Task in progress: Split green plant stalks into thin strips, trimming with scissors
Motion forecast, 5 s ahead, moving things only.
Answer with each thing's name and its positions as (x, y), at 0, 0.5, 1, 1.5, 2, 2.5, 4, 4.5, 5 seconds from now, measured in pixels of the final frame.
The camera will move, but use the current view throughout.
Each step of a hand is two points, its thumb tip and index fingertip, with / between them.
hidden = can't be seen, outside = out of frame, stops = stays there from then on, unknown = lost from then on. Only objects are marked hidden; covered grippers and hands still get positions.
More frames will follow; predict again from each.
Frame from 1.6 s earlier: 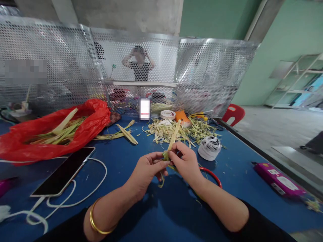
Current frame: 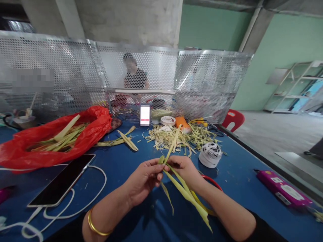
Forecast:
knotted green leaf strips: (164, 162) (157, 157) (158, 159) (158, 158) (158, 158) (160, 159) (157, 157) (146, 149) (143, 147)
scissors with red and yellow handles: (200, 183) (200, 183) (200, 183) (200, 183) (200, 183) (200, 183) (200, 183) (200, 183) (194, 182)
left hand: (167, 166)/(167, 165) (160, 160)/(160, 161) (162, 161)/(163, 163) (161, 161)/(162, 161) (162, 161)/(163, 162) (164, 164)/(165, 164) (160, 160)/(161, 158) (150, 152)/(148, 150) (146, 149)/(145, 146)
right hand: (164, 165)/(166, 173) (169, 169)/(161, 165) (185, 148)/(180, 149) (167, 162)/(176, 176) (169, 161)/(171, 173) (168, 163)/(172, 175) (171, 158)/(175, 164) (180, 145)/(174, 152) (208, 192)/(196, 176)

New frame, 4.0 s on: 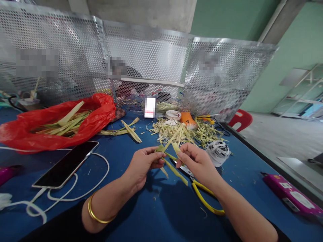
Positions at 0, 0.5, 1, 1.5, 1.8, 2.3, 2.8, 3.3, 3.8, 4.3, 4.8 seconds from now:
knotted green leaf strips: (162, 150) (151, 141) (147, 139) (131, 126) (130, 124) (135, 127) (136, 127) (130, 124) (137, 132) (145, 136) (149, 139)
scissors with red and yellow handles: (196, 183) (196, 183) (197, 178) (204, 180) (200, 177) (194, 169) (195, 168) (197, 164) (185, 159) stops
left hand: (165, 153)/(165, 151) (155, 144)/(153, 142) (151, 141)/(149, 138) (136, 127)/(134, 126) (135, 126)/(133, 124) (139, 127)/(137, 123) (140, 128)/(138, 124) (134, 127)/(133, 125) (140, 135)/(141, 134) (149, 141)/(150, 139) (153, 144)/(154, 143)
right hand: (177, 153)/(181, 159) (188, 140)/(180, 146) (211, 190)/(199, 173) (209, 188)/(196, 180) (207, 175)/(190, 176) (195, 161)/(183, 163) (192, 159)/(183, 162) (187, 164)/(190, 158) (172, 133)/(169, 129) (178, 126)/(177, 127) (181, 126)/(181, 137)

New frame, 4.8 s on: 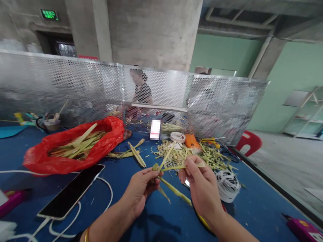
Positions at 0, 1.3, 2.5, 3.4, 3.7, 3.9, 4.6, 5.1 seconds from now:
knotted green leaf strips: (157, 168) (163, 171) (164, 173) (164, 175) (164, 174) (167, 185) (188, 218) (176, 192)
left hand: (160, 173)/(161, 171) (166, 176)/(167, 173) (170, 179)/(171, 173) (172, 180)/(173, 178) (170, 181)/(173, 178) (171, 190)/(177, 188) (188, 234)/outside (181, 199)/(184, 198)
right hand: (188, 159)/(189, 169) (173, 174)/(172, 178) (172, 174)/(167, 177) (173, 175)/(169, 167) (169, 175)/(164, 170) (170, 177)/(170, 181) (192, 157)/(192, 161) (195, 161)/(195, 154)

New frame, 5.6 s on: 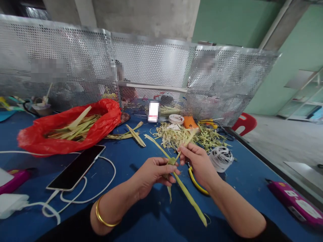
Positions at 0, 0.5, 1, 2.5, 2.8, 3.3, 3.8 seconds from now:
knotted green leaf strips: (173, 163) (161, 149) (159, 150) (157, 151) stops
left hand: (178, 168)/(178, 167) (167, 155)/(166, 150) (165, 151)/(164, 149) (166, 153)/(166, 154) (165, 150)/(164, 153) stops
right hand: (179, 147)/(178, 152) (172, 165)/(171, 169) (160, 178)/(165, 188) (177, 156)/(177, 161) (170, 160)/(172, 154) (190, 152)/(190, 147) (193, 150)/(192, 146)

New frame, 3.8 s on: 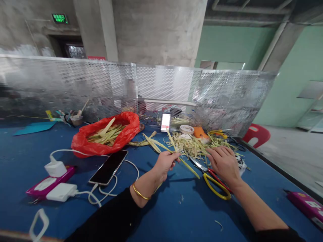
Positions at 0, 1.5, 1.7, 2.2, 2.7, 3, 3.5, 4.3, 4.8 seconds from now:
knotted green leaf strips: (175, 154) (166, 153) (170, 153) (164, 150) (163, 148) (164, 150) (168, 153) (168, 156) (170, 151)
left hand: (181, 153)/(181, 156) (171, 149)/(171, 155) (176, 151)/(174, 154) (169, 149)/(169, 149) (167, 147)/(168, 148) (168, 147)/(168, 149) (174, 151)/(172, 153) (174, 153)/(174, 154) (176, 148)/(175, 150)
right hand: (207, 154)/(205, 151) (195, 169)/(193, 166) (198, 163)/(195, 162) (189, 154)/(188, 155) (187, 158)/(188, 162) (183, 159)/(184, 162) (188, 159)/(189, 162) (183, 160)/(183, 164) (187, 154)/(184, 157)

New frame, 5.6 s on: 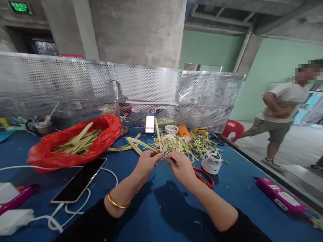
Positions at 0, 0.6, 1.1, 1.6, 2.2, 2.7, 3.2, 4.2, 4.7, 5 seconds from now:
knotted green leaf strips: (163, 154) (168, 161) (170, 164) (174, 164) (167, 159) (172, 161) (162, 154) (166, 155) (171, 157) (164, 153)
left hand: (166, 152)/(165, 154) (174, 158)/(173, 166) (176, 165)/(174, 170) (179, 170)/(173, 180) (168, 151)/(175, 162) (176, 163)/(178, 168) (167, 154)/(167, 151) (168, 155)/(168, 154) (175, 159)/(173, 166) (164, 147)/(165, 159)
right hand: (168, 158)/(167, 164) (170, 155)/(172, 160) (178, 148)/(179, 151) (171, 156)/(176, 162) (181, 145)/(182, 158) (174, 150)/(178, 158) (164, 161)/(166, 168) (174, 150)/(173, 155) (173, 152)/(177, 158) (170, 151)/(169, 156)

